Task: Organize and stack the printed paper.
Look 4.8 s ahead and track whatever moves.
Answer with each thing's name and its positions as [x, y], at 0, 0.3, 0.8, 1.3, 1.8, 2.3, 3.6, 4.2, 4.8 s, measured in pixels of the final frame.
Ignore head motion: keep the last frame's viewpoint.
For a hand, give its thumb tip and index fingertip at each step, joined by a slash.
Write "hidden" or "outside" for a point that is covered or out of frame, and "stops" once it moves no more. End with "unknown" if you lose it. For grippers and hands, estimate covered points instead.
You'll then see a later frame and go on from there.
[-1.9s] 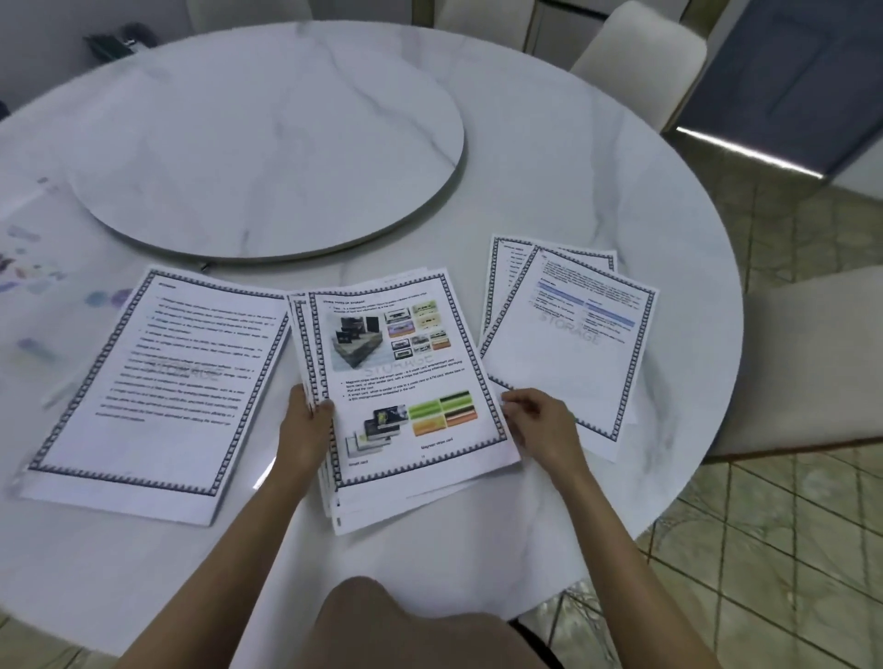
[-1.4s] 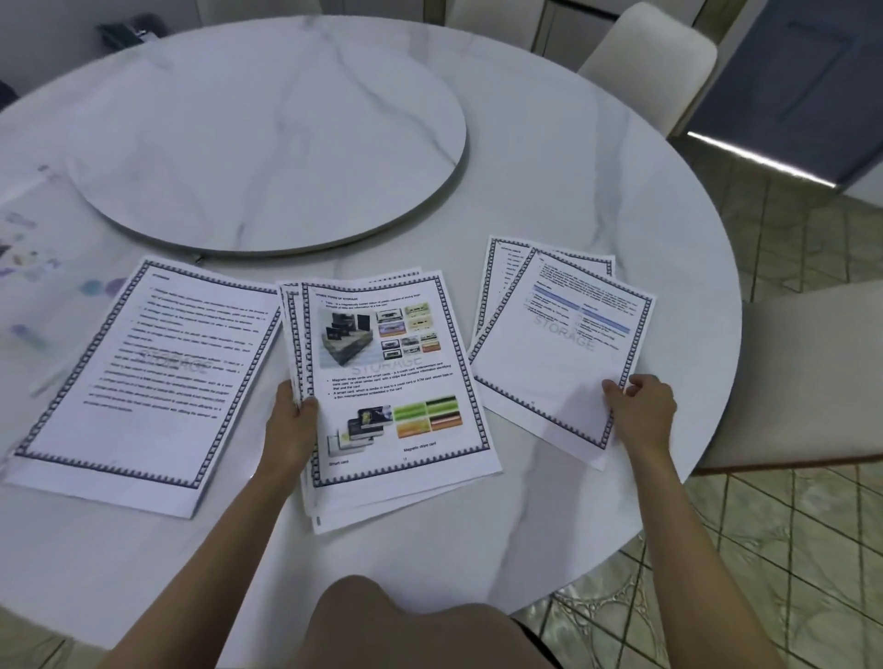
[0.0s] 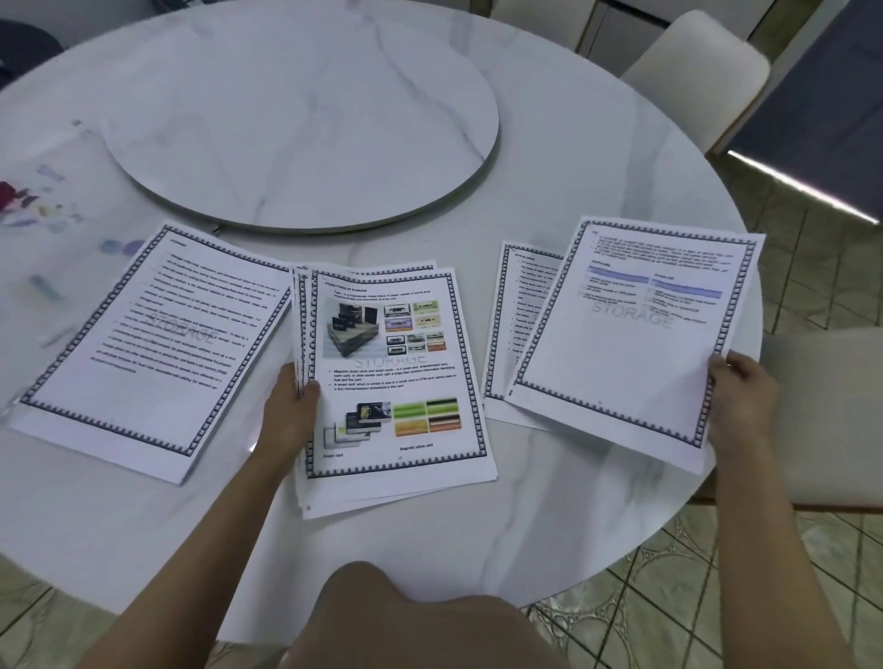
stack of printed papers with picture page: [392, 382] [394, 384] [388, 392] [389, 393] [399, 396] [399, 394] [391, 397] [415, 341] [425, 305]
printed sheet with blue table: [637, 331] [586, 311] [400, 390] [388, 401] [399, 402] [401, 400] hidden hidden hidden
printed text sheet headed Optical Discs: [524, 301] [524, 301] [524, 301] [524, 301] [524, 301] [574, 333] [376, 399] [385, 353] [403, 314]
left hand: [310, 380]/[309, 362] [310, 377]/[310, 358] [311, 365]/[316, 356] [317, 375]/[315, 357] [324, 382]/[322, 370] [326, 379]/[323, 369] [328, 370]/[330, 353] [339, 335]/[343, 305] [348, 359]/[340, 340]
right hand: [712, 355]/[705, 350] [659, 341]/[653, 333] [478, 372]/[474, 371] [579, 363]/[584, 358] [606, 360]/[646, 368] [627, 355]/[635, 354] [465, 391]/[462, 387] [492, 351]/[487, 337] [495, 365]/[500, 393]

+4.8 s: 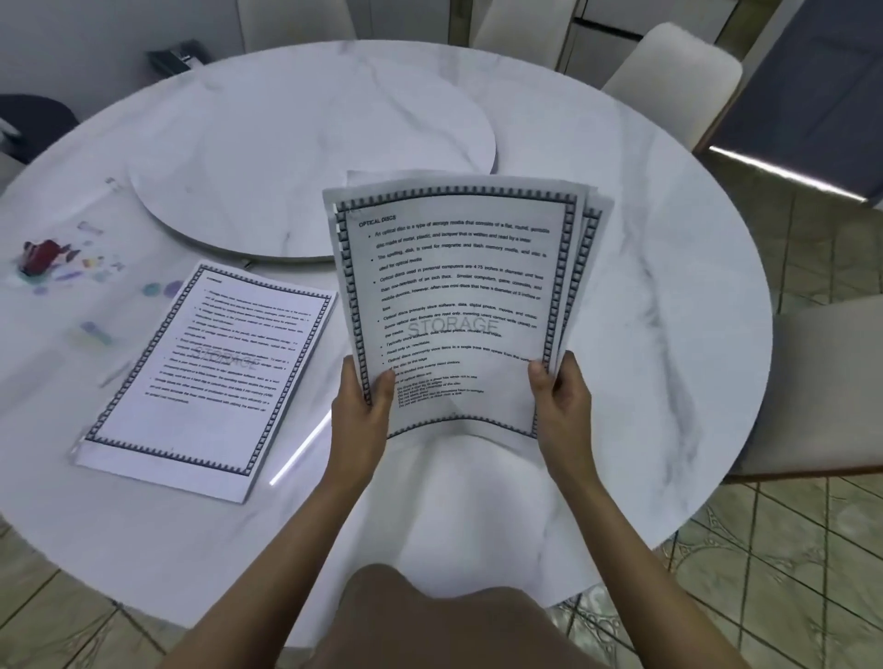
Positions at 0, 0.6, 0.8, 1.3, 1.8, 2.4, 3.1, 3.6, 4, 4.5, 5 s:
stack of printed papers with picture page: [462, 310] [466, 305] [465, 316] [473, 323] [475, 304] [467, 363] [465, 411] [430, 407] stops
printed text sheet headed Optical Discs: [457, 314] [463, 309] [460, 320] [472, 327] [473, 308] [467, 363] [465, 411] [430, 407] stops
left hand: [395, 367]/[389, 349] [399, 389]/[395, 374] [400, 402]/[392, 384] [395, 384]/[371, 360] [408, 341]/[389, 315] [408, 378]/[403, 357] [392, 419]/[380, 403] [373, 414]/[358, 401] [326, 406]/[317, 391] [189, 407]/[203, 381] [136, 385]/[149, 361]
right hand: [531, 360]/[540, 384] [527, 380]/[519, 387] [528, 387]/[521, 396] [547, 371]/[548, 372] [564, 331]/[567, 327] [539, 367]/[537, 385] [542, 402]/[539, 396] [535, 392]/[525, 384] [503, 377]/[496, 367] [372, 370]/[373, 358] [287, 361]/[295, 344]

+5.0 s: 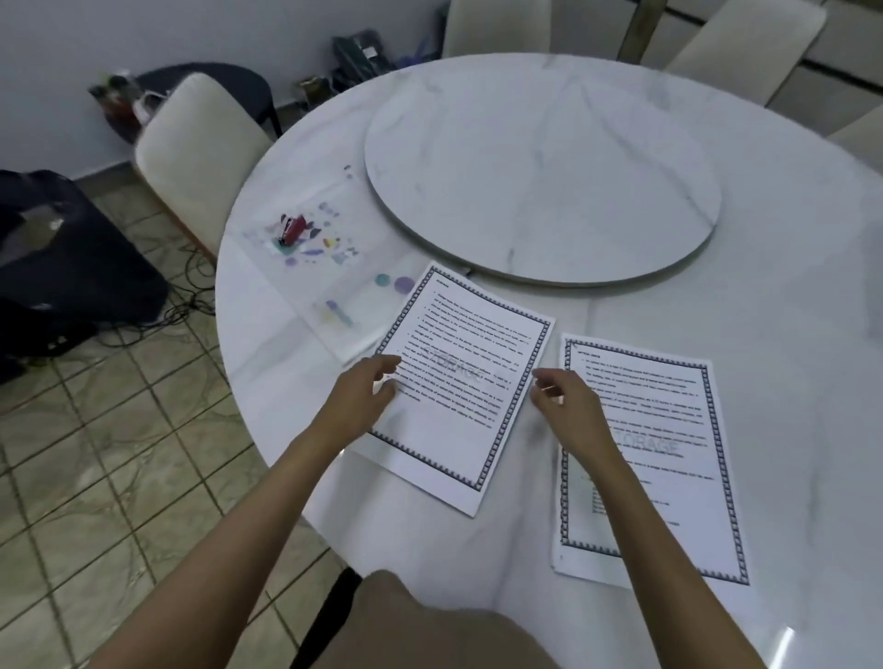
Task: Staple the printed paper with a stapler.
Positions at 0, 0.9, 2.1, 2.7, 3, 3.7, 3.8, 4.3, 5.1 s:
stack of printed text papers headed Storage: [450, 382] [450, 382] [450, 382] [450, 382] [444, 380] [449, 385] [448, 383] [411, 360] [255, 333]
small red stapler: [292, 230] [287, 227] [372, 282] [363, 287] stops
left hand: [393, 378]/[400, 356] [279, 242]/[286, 233] [375, 275]/[376, 273] [409, 300]/[401, 302] [412, 303]/[393, 309] [424, 298]/[429, 301] [422, 299]/[425, 304] [384, 283]/[393, 270] [201, 264]/[211, 257]
right hand: [530, 389]/[531, 371] [408, 323]/[421, 312] [462, 349]/[477, 340] [502, 373]/[539, 375] [512, 376]/[535, 380] [521, 381]/[538, 379] [523, 381]/[539, 377] [525, 375]/[534, 369] [383, 290]/[387, 274]

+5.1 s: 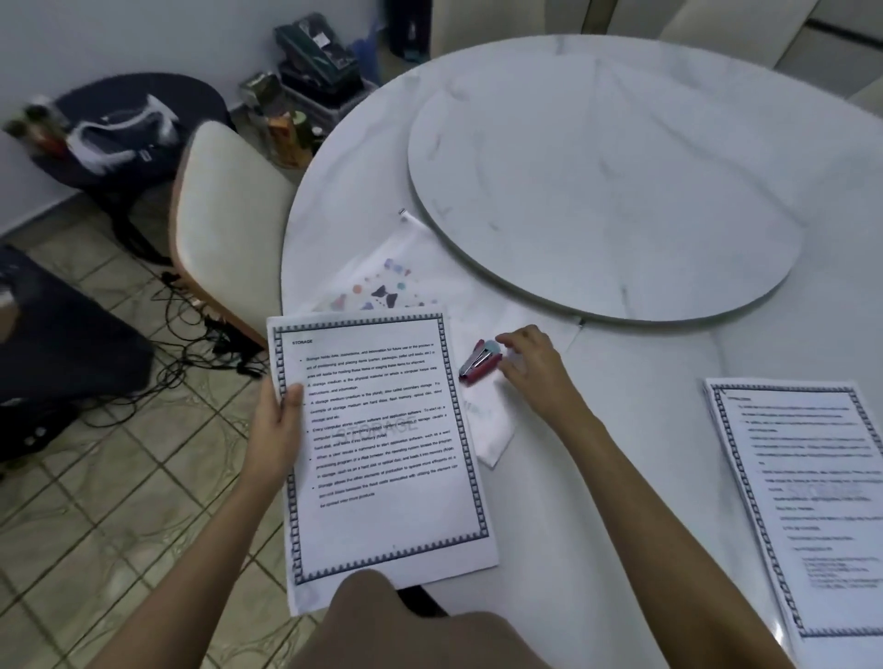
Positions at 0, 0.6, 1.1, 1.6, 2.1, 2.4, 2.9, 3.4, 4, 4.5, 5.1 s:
stack of printed text papers headed Storage: [379, 448] [390, 431] [487, 444] [578, 484] [597, 505] [597, 508] [598, 508] [593, 512] [601, 517] [606, 522] [600, 518]
small red stapler: [480, 363] [492, 368] [616, 346] [690, 328] [658, 335] [644, 345] [647, 348] [656, 355] [648, 367] [639, 363] [633, 362]
left hand: [300, 381]/[299, 363] [326, 354]/[327, 337] [446, 353]/[453, 349] [555, 386]/[551, 390] [584, 408]/[584, 387] [577, 415]/[580, 396] [580, 418]/[589, 393] [574, 413]/[578, 400] [585, 412]/[587, 397] [588, 413]/[590, 402] [584, 409]/[581, 393]
right hand: [503, 363]/[499, 341] [494, 379]/[485, 355] [608, 355]/[610, 340] [680, 326]/[665, 314] [630, 348]/[633, 329] [628, 352]/[614, 335] [642, 345]/[611, 345] [642, 359]/[626, 348] [624, 369]/[617, 355] [610, 392]/[613, 358] [605, 384]/[605, 360]

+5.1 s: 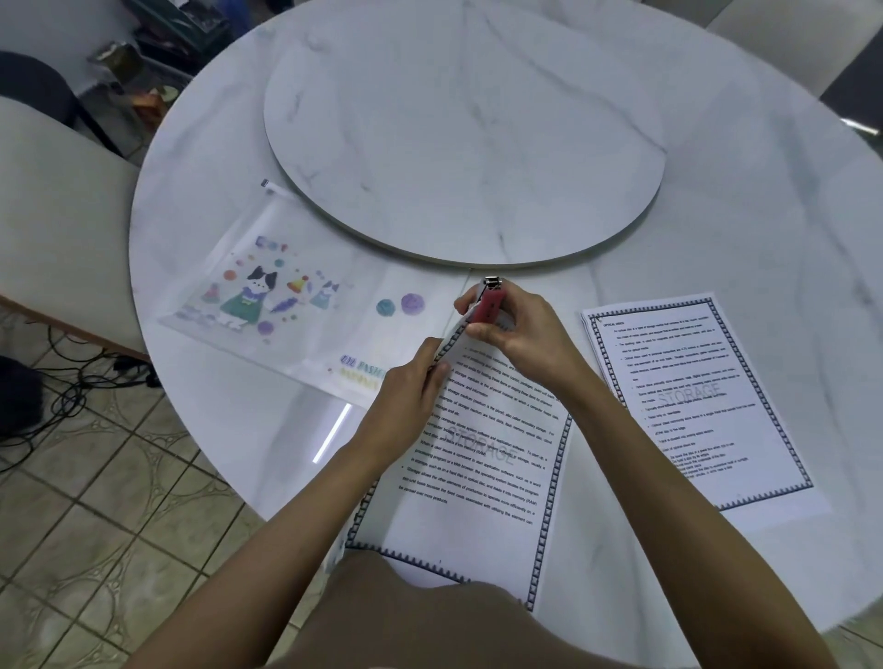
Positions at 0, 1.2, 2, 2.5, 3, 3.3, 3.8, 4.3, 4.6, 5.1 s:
small red stapler: [486, 303] [483, 307] [529, 313] [558, 367] [537, 407] [530, 409] stops
left hand: [451, 358]/[452, 343] [447, 357]/[450, 341] [422, 368]/[417, 378] [400, 367]/[394, 348] [445, 413]/[449, 382] [470, 416]/[476, 378] [528, 396]/[529, 357] [633, 405]/[624, 388] [637, 400]/[651, 405] [632, 399]/[644, 409]
right hand: [467, 330]/[462, 306] [464, 332]/[462, 304] [515, 321]/[510, 304] [542, 373]/[542, 355] [533, 419]/[536, 393] [544, 400]/[550, 368] [644, 377]/[647, 343] [740, 379]/[741, 353] [740, 378]/[741, 368] [742, 372]/[732, 370]

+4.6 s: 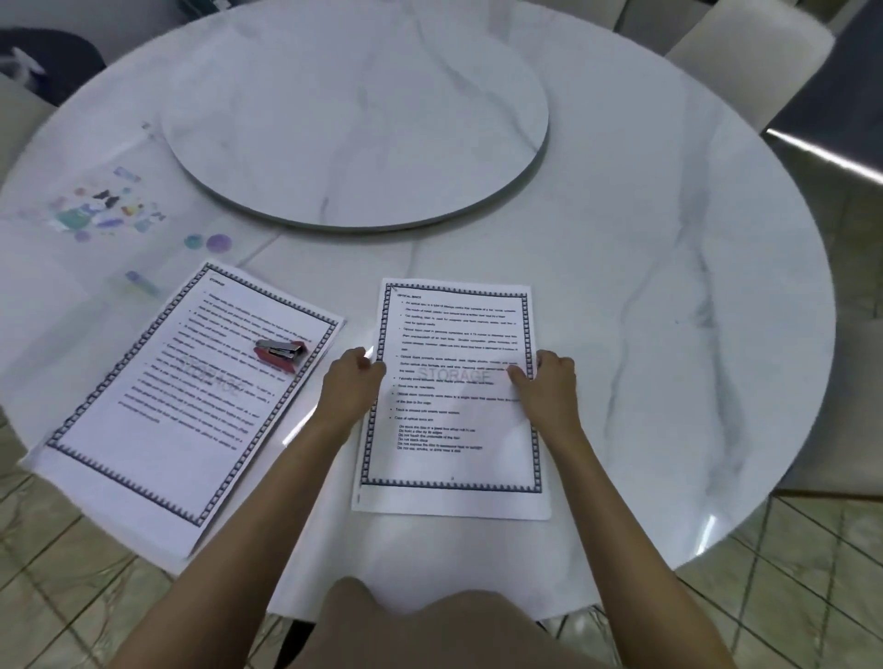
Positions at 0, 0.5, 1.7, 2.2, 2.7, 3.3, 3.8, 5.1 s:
stack of printed papers with picture page: [453, 392] [454, 404] [470, 302] [444, 431] [430, 452] [402, 449] stops
printed text sheet headed Optical Discs: [453, 392] [454, 404] [470, 302] [444, 431] [430, 452] [402, 449] stops
small red stapler: [280, 355] [280, 355] [280, 355] [280, 355] [280, 355] [280, 355] [280, 355] [450, 381]
left hand: [381, 362]/[381, 365] [381, 362]/[386, 372] [377, 340]/[377, 322] [362, 411]/[368, 415] [347, 416]/[351, 419] [323, 406]/[324, 406] [220, 372]/[239, 358] [327, 337]/[327, 325]
right hand: [513, 366]/[531, 361] [524, 363]/[528, 364] [550, 345]/[543, 339] [520, 412]/[510, 397] [510, 420]/[509, 423] [423, 351]/[430, 336] [293, 345]/[307, 318] [446, 393]/[456, 371]

